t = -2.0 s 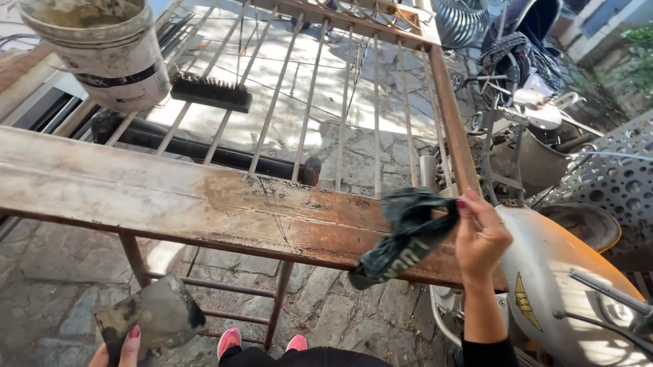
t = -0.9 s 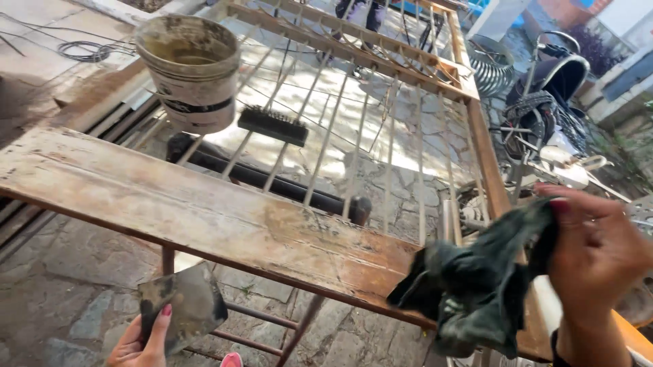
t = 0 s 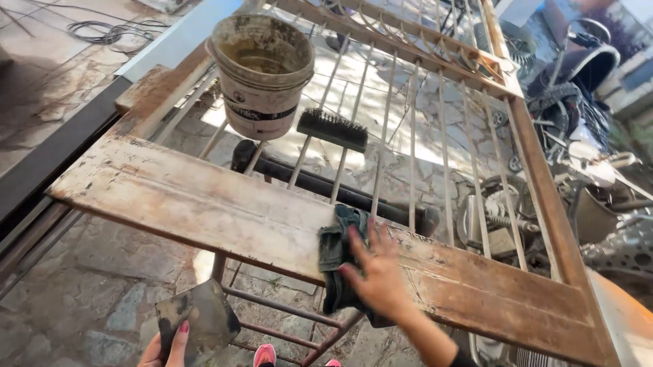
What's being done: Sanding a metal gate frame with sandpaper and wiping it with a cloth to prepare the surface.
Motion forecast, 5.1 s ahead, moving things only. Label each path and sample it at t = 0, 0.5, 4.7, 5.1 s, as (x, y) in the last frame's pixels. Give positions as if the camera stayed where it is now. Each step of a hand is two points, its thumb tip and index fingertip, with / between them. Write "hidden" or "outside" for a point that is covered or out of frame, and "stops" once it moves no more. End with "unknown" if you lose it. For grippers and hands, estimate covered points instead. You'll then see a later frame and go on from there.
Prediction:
dark green cloth: (347, 263) (322, 247) (428, 285) (314, 243)
sheet of sandpaper: (198, 321) (238, 292) hidden (303, 293)
left hand: (187, 325)/(183, 329) (229, 305)/(224, 301) unknown
right hand: (340, 265)/(349, 225) (299, 242)/(295, 219) (422, 278)/(429, 258) (302, 281)/(302, 244)

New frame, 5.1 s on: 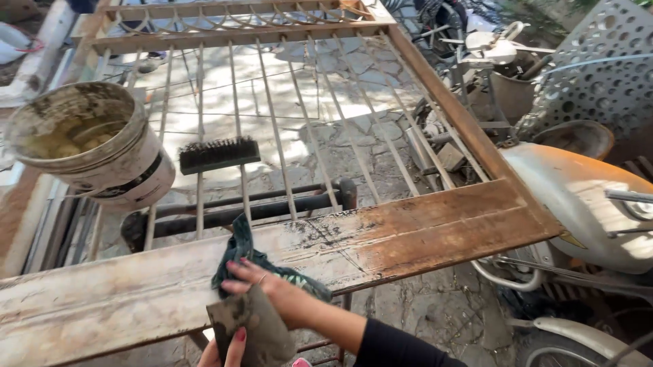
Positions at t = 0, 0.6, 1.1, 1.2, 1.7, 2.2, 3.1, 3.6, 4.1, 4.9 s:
sheet of sandpaper: (250, 328) (337, 269) (406, 233) (428, 228) (427, 246) (389, 242) (402, 240) (387, 257) (388, 237) (371, 248)
left hand: (244, 334)/(243, 323) (309, 278)/(305, 270) (399, 266)/(398, 255) (416, 278)/(413, 265) (304, 270)/(263, 247) (285, 264)/(255, 241) (281, 261)/(256, 242) (282, 262)/(256, 243) (282, 261)/(256, 243) (278, 258)/(256, 246)
right hand: (241, 320)/(223, 286) (409, 268)/(384, 239) (449, 223)/(438, 213) (468, 212)/(458, 205) (410, 271)/(400, 249) (367, 264)/(359, 243) (382, 258)/(374, 239) (376, 288)/(358, 271) (355, 285)/(361, 236) (349, 324)/(341, 254)

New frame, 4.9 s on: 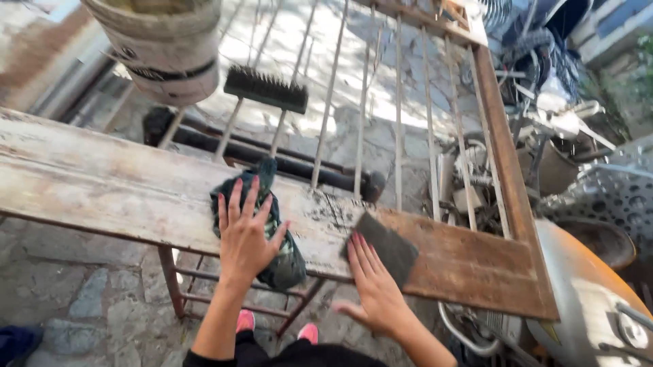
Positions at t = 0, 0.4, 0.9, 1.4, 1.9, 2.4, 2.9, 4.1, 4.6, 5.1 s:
sheet of sandpaper: (381, 252) (402, 247) (393, 228) (413, 239) (396, 251) (413, 244) (407, 257) (398, 269) (406, 251) (387, 241)
right hand: (329, 313)/(348, 245) (354, 301)/(374, 241) (341, 271)/(366, 220) (369, 261)/(392, 222) (346, 252)/(374, 212) (375, 259)/(405, 226) (361, 283)/(392, 237) (343, 299)/(375, 250) (358, 266)/(388, 227) (338, 259)/(373, 219)

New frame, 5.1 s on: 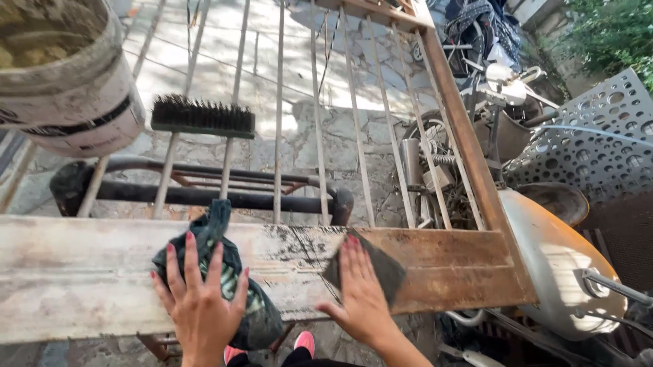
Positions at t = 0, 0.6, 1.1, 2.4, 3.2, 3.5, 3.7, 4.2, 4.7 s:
sheet of sandpaper: (364, 269) (358, 248) (374, 252) (368, 255) (356, 270) (362, 264) (389, 262) (360, 264) (383, 269)
right hand: (315, 302)/(345, 246) (309, 261)/(348, 221) (326, 247)/(368, 220) (318, 258)/(358, 225) (306, 314)/(332, 248) (312, 297)/(340, 238) (343, 284)/(369, 234) (314, 302)/(336, 238) (337, 308)/(361, 248)

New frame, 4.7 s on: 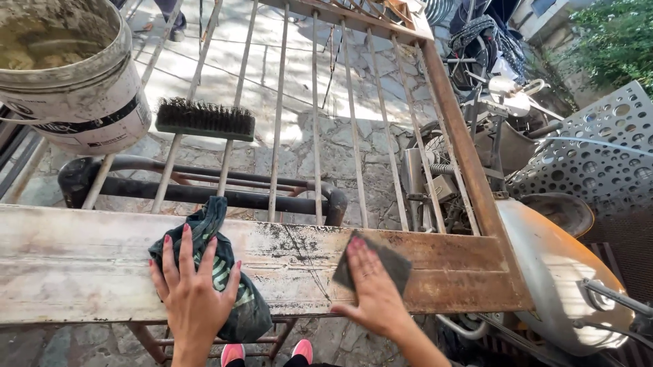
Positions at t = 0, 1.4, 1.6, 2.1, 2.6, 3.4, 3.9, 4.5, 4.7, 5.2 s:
sheet of sandpaper: (372, 268) (357, 288) (378, 273) (353, 267) (348, 295) (352, 295) (378, 292) (346, 274) (380, 289) (353, 283)
right hand: (326, 305)/(352, 247) (311, 344)/(332, 267) (329, 306)/(357, 249) (301, 303)/(333, 244) (300, 351)/(320, 273) (306, 348)/(327, 273) (332, 320)/(361, 267) (292, 308)/(328, 249) (334, 317)/(361, 263) (299, 315)/(333, 259)

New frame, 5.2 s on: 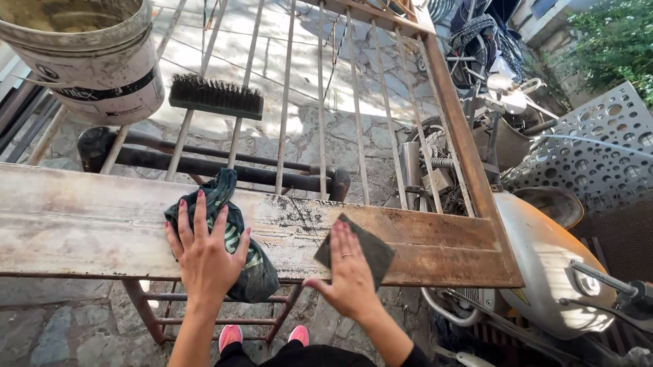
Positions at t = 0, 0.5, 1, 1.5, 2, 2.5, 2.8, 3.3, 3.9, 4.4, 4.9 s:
sheet of sandpaper: (354, 252) (366, 262) (373, 257) (355, 256) (378, 267) (377, 266) (374, 264) (374, 260) (342, 232) (358, 240) (342, 226)
right hand: (303, 278)/(336, 230) (318, 292)/(346, 242) (321, 280)/(353, 231) (300, 292)/(330, 234) (333, 305)/(355, 250) (345, 260)/(388, 235) (336, 257)/(383, 235) (343, 259)/(377, 228) (301, 247)/(343, 204) (327, 248)/(361, 213) (303, 231)/(339, 198)

